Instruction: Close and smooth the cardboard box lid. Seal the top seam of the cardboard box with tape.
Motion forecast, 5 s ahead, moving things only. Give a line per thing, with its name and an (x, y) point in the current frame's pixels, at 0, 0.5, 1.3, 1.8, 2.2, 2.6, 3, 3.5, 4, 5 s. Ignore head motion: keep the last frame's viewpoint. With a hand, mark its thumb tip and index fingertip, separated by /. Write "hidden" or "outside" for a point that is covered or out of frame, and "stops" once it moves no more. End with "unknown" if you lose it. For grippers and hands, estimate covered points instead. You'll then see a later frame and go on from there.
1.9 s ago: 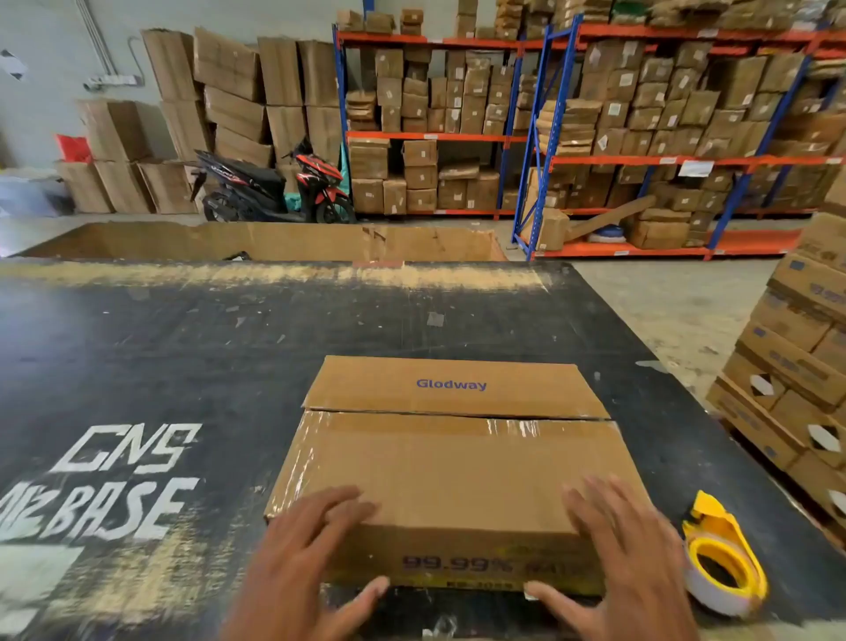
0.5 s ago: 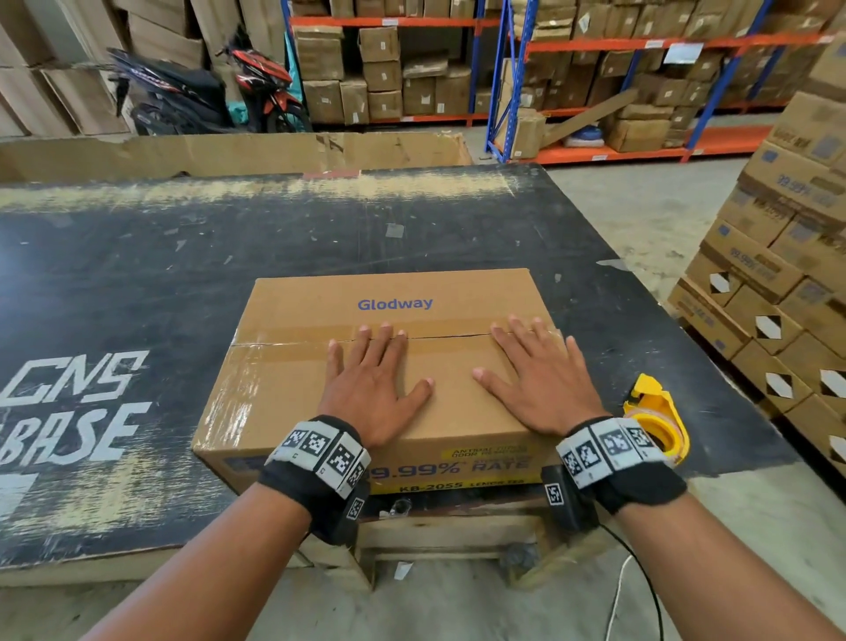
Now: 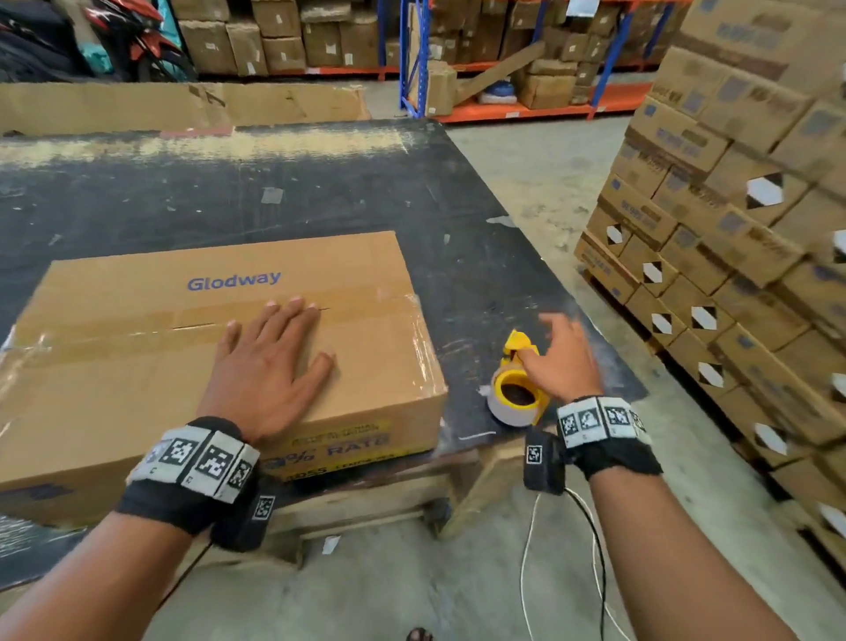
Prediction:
yellow tape dispenser: (517, 382) (533, 347) (378, 249) (178, 238) (4, 285) outside outside outside outside (203, 251)
left hand: (328, 350)/(315, 307) (330, 350)/(317, 308) (292, 348)/(272, 302) (114, 378)/(98, 324) outside outside outside/(9, 284) outside outside (39, 384)/(41, 313)
right hand: (520, 347)/(540, 320) (534, 351)/(541, 346) (371, 267)/(371, 219) (218, 267)/(205, 211) (40, 312)/(44, 259) (28, 316)/(43, 259) (34, 319)/(45, 261) (12, 326)/(12, 261) (38, 320)/(54, 266) (263, 293)/(240, 239)

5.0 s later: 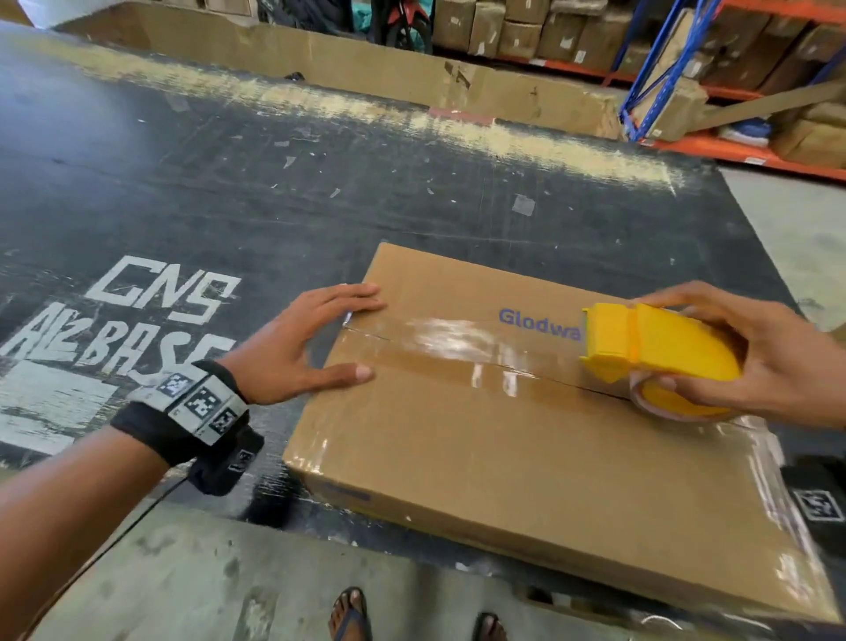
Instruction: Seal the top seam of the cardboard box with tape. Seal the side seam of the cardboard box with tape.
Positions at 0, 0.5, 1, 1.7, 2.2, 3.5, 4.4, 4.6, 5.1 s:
yellow tape dispenser: (665, 354) outside outside outside outside outside outside outside outside
left hand: (367, 376)/(382, 303) (366, 381)/(383, 301) (336, 384)/(357, 299) (754, 501)/(755, 415) (761, 503)/(765, 415) outside (716, 281)/(730, 283) (701, 283)/(726, 289) (687, 315)/(704, 317)
right hand: (663, 402)/(636, 317) outside outside/(824, 415) (842, 484)/(804, 407) outside/(801, 423) outside (826, 443)/outside (816, 434)/outside (798, 436)/outside

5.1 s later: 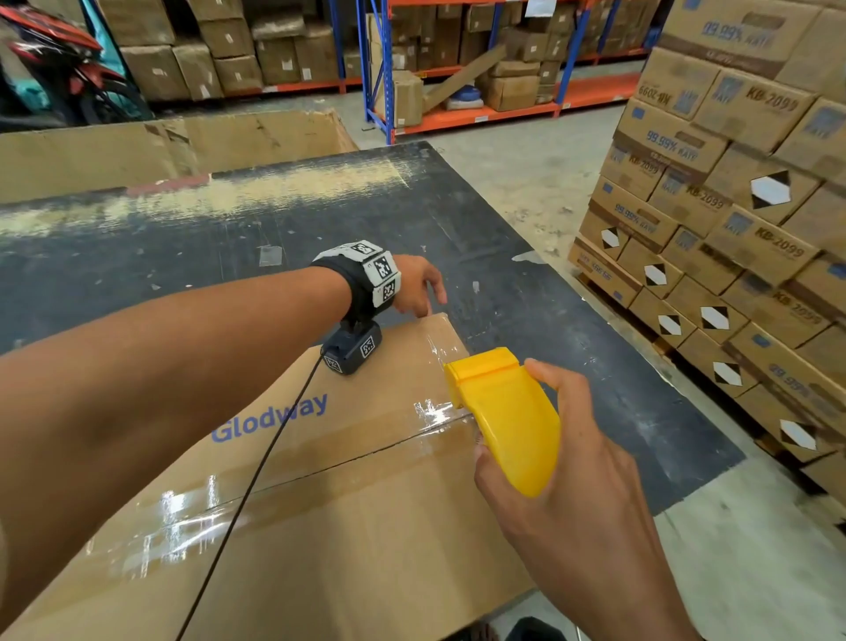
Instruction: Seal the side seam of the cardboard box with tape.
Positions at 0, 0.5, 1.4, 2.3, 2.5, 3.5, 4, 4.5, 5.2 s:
yellow tape dispenser: (508, 419) (510, 430) outside outside outside outside outside outside outside
left hand: (422, 315)/(440, 307) (424, 369)/(438, 330) (440, 414)/(457, 331) (597, 616)/(614, 531) (680, 638)/(670, 592) (61, 595)/(136, 513) outside (76, 400)/(100, 385) (28, 440)/(74, 417)
right hand: (464, 451)/(521, 368) (479, 461)/(526, 387) outside outside outside outside unknown

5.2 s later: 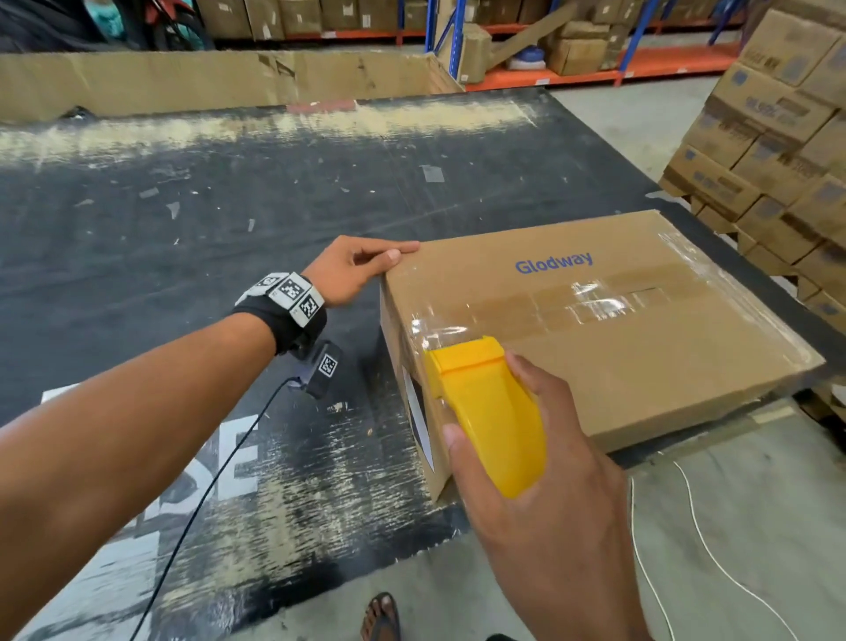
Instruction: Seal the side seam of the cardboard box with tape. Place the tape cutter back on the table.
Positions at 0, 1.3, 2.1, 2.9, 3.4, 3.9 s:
yellow tape dispenser: (492, 412) (595, 634) (841, 548) (757, 355) (781, 357) outside
left hand: (399, 255)/(417, 246) (503, 494)/(509, 409) (820, 452)/(814, 395) (809, 377)/(802, 325) (828, 372)/(801, 321) (593, 457)/(517, 389)
right hand: (440, 440)/(501, 354) (581, 633)/(591, 562) outside (769, 351)/(766, 364) (793, 338)/(796, 315) (781, 405)/(753, 307)

